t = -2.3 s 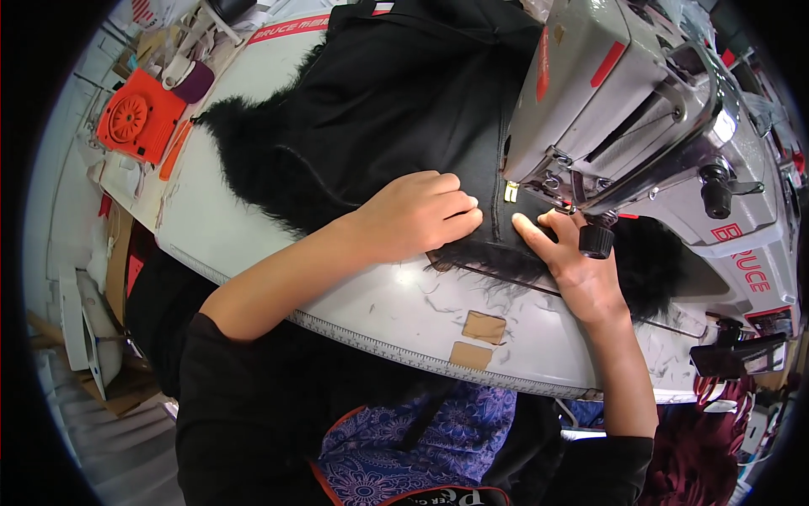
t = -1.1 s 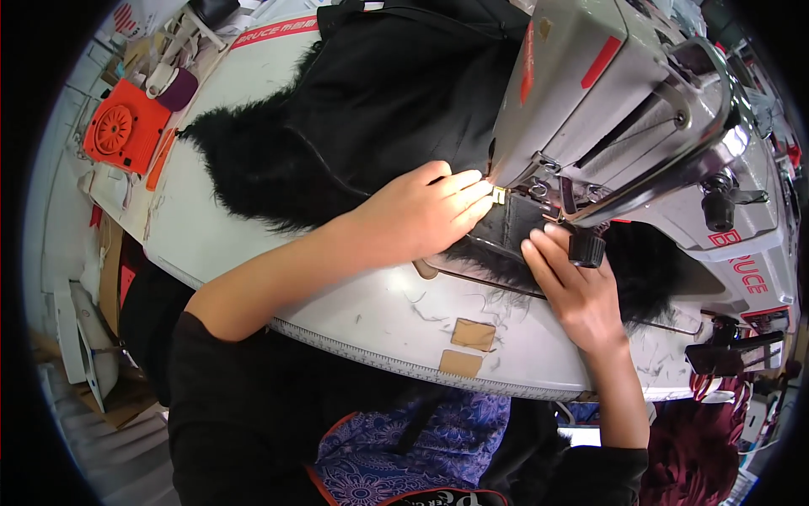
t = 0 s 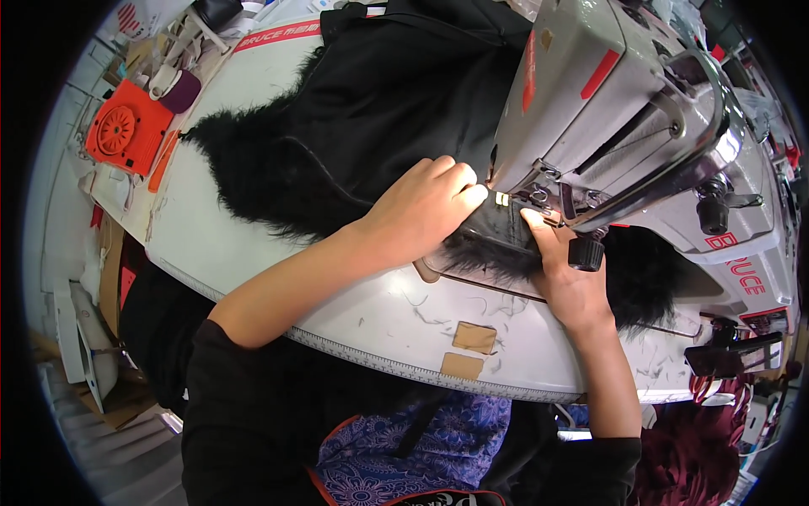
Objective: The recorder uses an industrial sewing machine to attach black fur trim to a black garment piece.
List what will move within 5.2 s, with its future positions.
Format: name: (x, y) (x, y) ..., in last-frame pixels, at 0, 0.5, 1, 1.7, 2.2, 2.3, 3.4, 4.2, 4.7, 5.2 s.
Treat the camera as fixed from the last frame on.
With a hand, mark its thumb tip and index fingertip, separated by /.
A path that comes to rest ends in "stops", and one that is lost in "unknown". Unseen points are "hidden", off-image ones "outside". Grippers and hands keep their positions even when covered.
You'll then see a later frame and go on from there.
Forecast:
left hand: (460, 210)/(476, 197) (461, 202)/(459, 204) (461, 237)/(481, 231) (469, 221)/(489, 215) (445, 216)/(487, 199) (454, 211)/(482, 193) (451, 240)/(477, 225) (444, 234)/(471, 221) (461, 227)/(487, 214) (465, 217)/(490, 204)
right hand: (542, 259)/(524, 215) (545, 245)/(523, 212) (550, 253)/(531, 228) (555, 265)/(544, 231) (559, 244)/(538, 208) (555, 239)/(543, 220) (544, 257)/(526, 229) (554, 254)/(522, 229) (566, 251)/(535, 230) (572, 253)/(536, 225)

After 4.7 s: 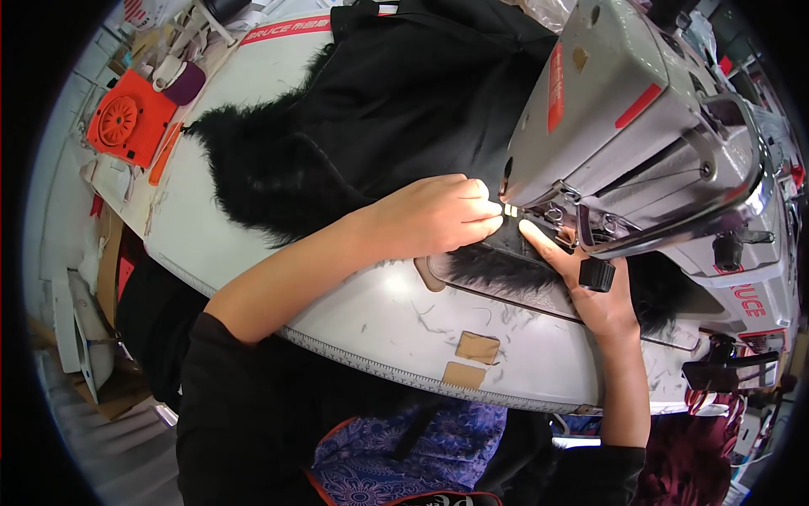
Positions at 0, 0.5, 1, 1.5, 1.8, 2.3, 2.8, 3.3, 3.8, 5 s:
left hand: (466, 234)/(493, 222) (471, 224)/(497, 212) (471, 222)/(494, 210) (472, 221)/(493, 206) (480, 235)/(505, 225) (465, 236)/(495, 231) (452, 231)/(475, 203) (438, 219)/(485, 206) (454, 224)/(463, 221) (478, 228)/(491, 222)
right hand: (570, 261)/(540, 239) (576, 263)/(541, 234) (570, 247)/(527, 213) (567, 248)/(531, 214) (588, 269)/(550, 234) (579, 297)/(544, 247) (531, 268)/(521, 252) (524, 260)/(510, 234) (529, 264)/(520, 237) (561, 261)/(532, 223)

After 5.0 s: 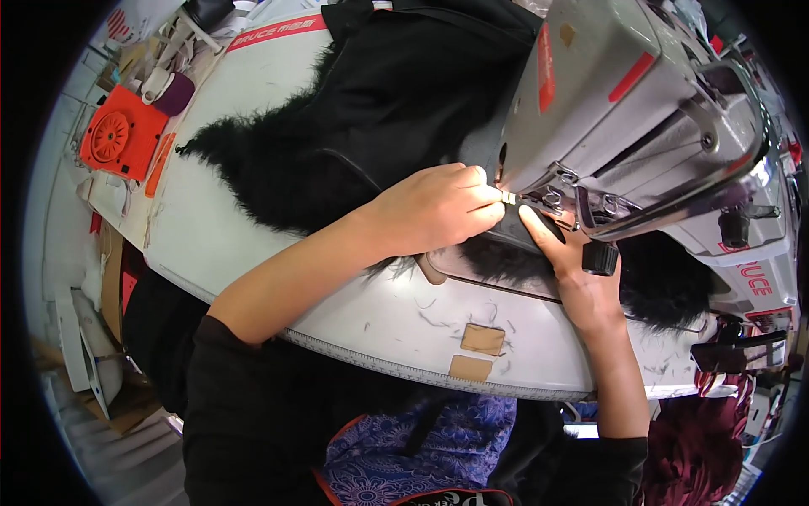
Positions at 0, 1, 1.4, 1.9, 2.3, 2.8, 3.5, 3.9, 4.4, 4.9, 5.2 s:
black fur-trimmed garment: (411, 116) (408, 113) (409, 107) (412, 111) (420, 123) (420, 147) (422, 145) (421, 140) (421, 145) (416, 117) (422, 129)
left hand: (476, 219)/(489, 212) (475, 215)/(488, 205) (474, 213)/(490, 203) (471, 222)/(493, 205) (477, 250)/(506, 241) (495, 263)/(521, 249) (447, 250)/(481, 229) (466, 236)/(472, 231) (452, 247)/(484, 229) (467, 203)/(487, 177) (454, 222)/(492, 214)
right hand: (562, 247)/(531, 211) (564, 239)/(522, 201) (560, 234)/(516, 198) (565, 242)/(532, 202) (574, 297)/(558, 255) (576, 225)/(574, 209) (548, 276)/(543, 250) (533, 264)/(531, 241) (553, 261)/(539, 239) (554, 217)/(560, 207) (559, 249)/(542, 220)

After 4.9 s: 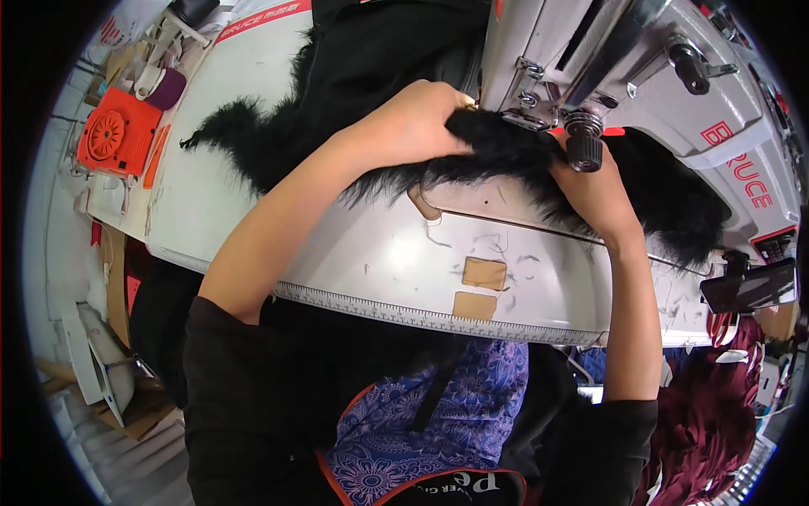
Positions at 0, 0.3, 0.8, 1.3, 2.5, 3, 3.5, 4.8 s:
black fur-trimmed garment: (402, 73) (409, 83) (410, 86) (412, 92) (413, 97) stops
left hand: (458, 149)/(476, 124) (448, 169)/(484, 159) (462, 163)/(480, 152) (422, 217)/(418, 215) (441, 195)/(470, 172) (445, 198)/(478, 181) (444, 199)/(471, 184) (442, 206)/(473, 182)
right hand: (546, 158)/(551, 150) (555, 192)/(534, 161) (553, 211)/(529, 181) (548, 207)/(523, 175) (541, 205)/(522, 178) (549, 204)/(532, 183) (549, 210)/(536, 190) (506, 231)/(502, 179)

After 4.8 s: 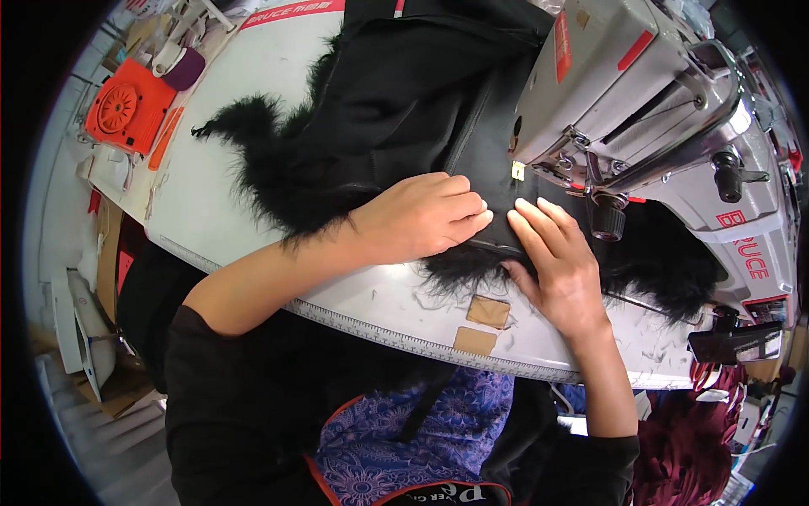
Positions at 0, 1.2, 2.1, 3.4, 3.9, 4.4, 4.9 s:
black fur-trimmed garment: (435, 123) (438, 100) (438, 97) (437, 107) (439, 106) (437, 109) (441, 94)
left hand: (452, 235)/(486, 215) (471, 195)/(498, 181) (476, 195)/(503, 179) (475, 211)/(494, 202) (453, 209)/(477, 200) (453, 216)/(478, 209) (478, 190)/(503, 185)
right hand: (511, 266)/(515, 216) (536, 228)/(533, 189) (527, 224)/(536, 202) (550, 245)/(532, 212) (552, 250)/(531, 210) (543, 250)/(507, 213) (560, 225)/(537, 190)

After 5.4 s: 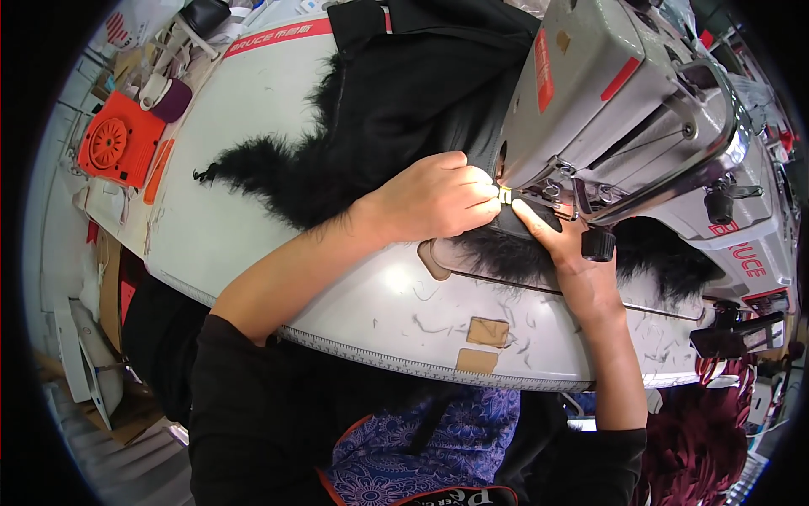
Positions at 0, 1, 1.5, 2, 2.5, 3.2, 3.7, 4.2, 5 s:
black fur-trimmed garment: (429, 116) (433, 113) (433, 137) (432, 131) (434, 121) (432, 129) stops
left hand: (471, 209)/(493, 203) (474, 210)/(500, 201) (442, 245)/(454, 231) (445, 222)/(471, 207) (444, 210)/(472, 196) (439, 229)/(460, 222) (434, 243)/(453, 230) (442, 232)/(454, 222) (439, 238)/(464, 222)
right hand: (561, 240)/(526, 206) (567, 237)/(526, 199) (559, 259)/(530, 222) (547, 248)/(527, 219) (544, 246)/(519, 215) (541, 249)/(517, 217) (530, 259)/(504, 226) (533, 260)/(508, 226) (540, 256)/(513, 224)

